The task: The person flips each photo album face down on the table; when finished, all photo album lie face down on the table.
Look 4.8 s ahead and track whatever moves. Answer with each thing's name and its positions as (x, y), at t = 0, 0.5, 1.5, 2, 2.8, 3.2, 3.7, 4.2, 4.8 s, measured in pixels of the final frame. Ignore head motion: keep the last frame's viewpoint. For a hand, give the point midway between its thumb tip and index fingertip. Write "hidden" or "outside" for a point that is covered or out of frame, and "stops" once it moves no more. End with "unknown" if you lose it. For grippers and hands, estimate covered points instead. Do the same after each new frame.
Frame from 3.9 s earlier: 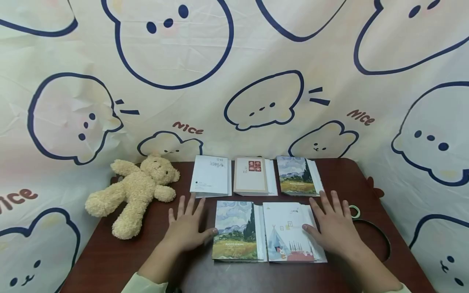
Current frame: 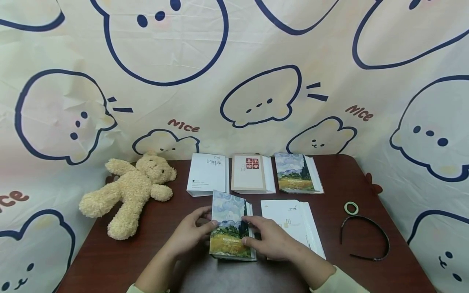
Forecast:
photo album with landscape painting cover and green spine: (232, 227) (232, 226) (232, 224) (236, 225) (252, 225) (256, 226) (251, 226) (246, 227) (240, 228)
left hand: (211, 214) (214, 210) (217, 211) (225, 212) (239, 222) (240, 228) (235, 228) (230, 228) (223, 228)
right hand: (236, 228) (235, 224) (235, 216) (241, 211) (256, 209) (262, 211) (262, 213) (259, 215) (252, 218)

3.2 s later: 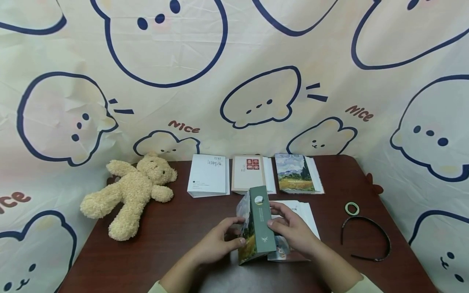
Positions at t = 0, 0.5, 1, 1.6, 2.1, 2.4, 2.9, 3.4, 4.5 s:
photo album with landscape painting cover and green spine: (256, 226) (251, 227) (246, 227) (240, 229) (234, 229) (231, 228) (225, 229) stops
left hand: (240, 228) (235, 229) (230, 228) (223, 228) (218, 227) (215, 225) (212, 224) (215, 224) (241, 218)
right hand: (262, 211) (262, 214) (259, 216) (253, 219) (248, 221) (245, 223) (241, 227) (242, 230) (259, 222)

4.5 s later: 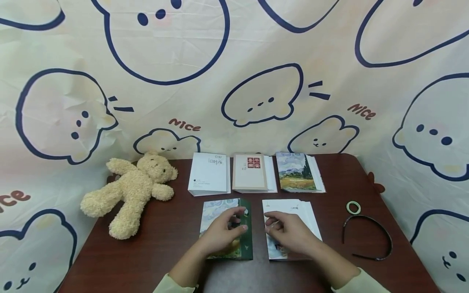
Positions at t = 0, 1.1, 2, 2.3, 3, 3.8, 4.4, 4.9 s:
white and pale blue photo album with teepee illustration: (294, 229) (294, 229) (293, 230) (293, 229) (288, 229) (283, 225) (280, 222) (278, 220)
left hand: (242, 217) (262, 223) (267, 226) (267, 225) (263, 222) (260, 213) (262, 212) (266, 211)
right hand: (260, 221) (286, 218) (293, 221) (292, 221) (289, 220) (285, 216) (282, 214) (281, 214)

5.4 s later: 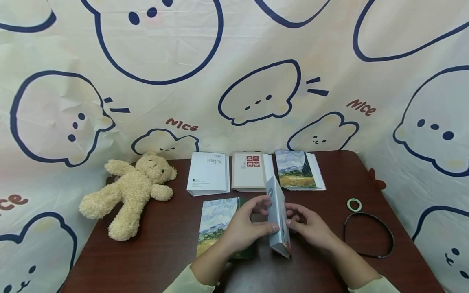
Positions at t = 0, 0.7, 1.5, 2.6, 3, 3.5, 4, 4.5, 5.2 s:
white and pale blue photo album with teepee illustration: (278, 218) (282, 218) (289, 218) (299, 218) (299, 220) (295, 221) (293, 223) (290, 226) (288, 227)
left hand: (270, 210) (269, 207) (276, 214) (285, 232) (282, 234) (278, 233) (276, 234) (273, 232) (273, 230)
right hand: (280, 212) (280, 205) (286, 198) (298, 203) (302, 203) (303, 204) (304, 210) (304, 217) (302, 221)

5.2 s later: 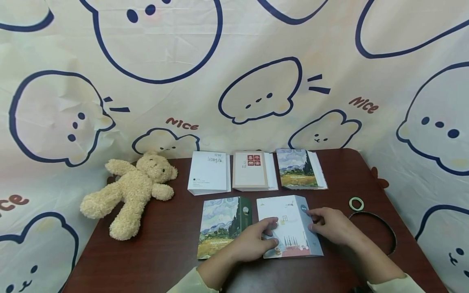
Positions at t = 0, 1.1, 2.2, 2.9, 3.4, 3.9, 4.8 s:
left hand: (274, 229) (277, 206) (279, 180) (279, 177) (280, 177) (279, 173) (283, 168)
right hand: (303, 221) (307, 202) (312, 179) (311, 177) (311, 177) (309, 176) (306, 177)

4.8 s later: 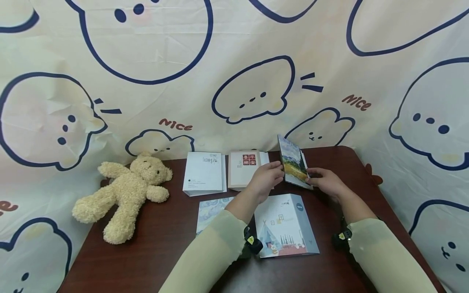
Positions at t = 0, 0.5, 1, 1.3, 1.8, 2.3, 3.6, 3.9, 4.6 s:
left hand: (277, 167) (279, 165) (281, 163) (284, 163) (286, 162) (286, 161) (291, 161) (292, 167) (292, 173)
right hand: (301, 175) (300, 175) (298, 174) (296, 175) (294, 175) (296, 165) (302, 155) (306, 156) (314, 158)

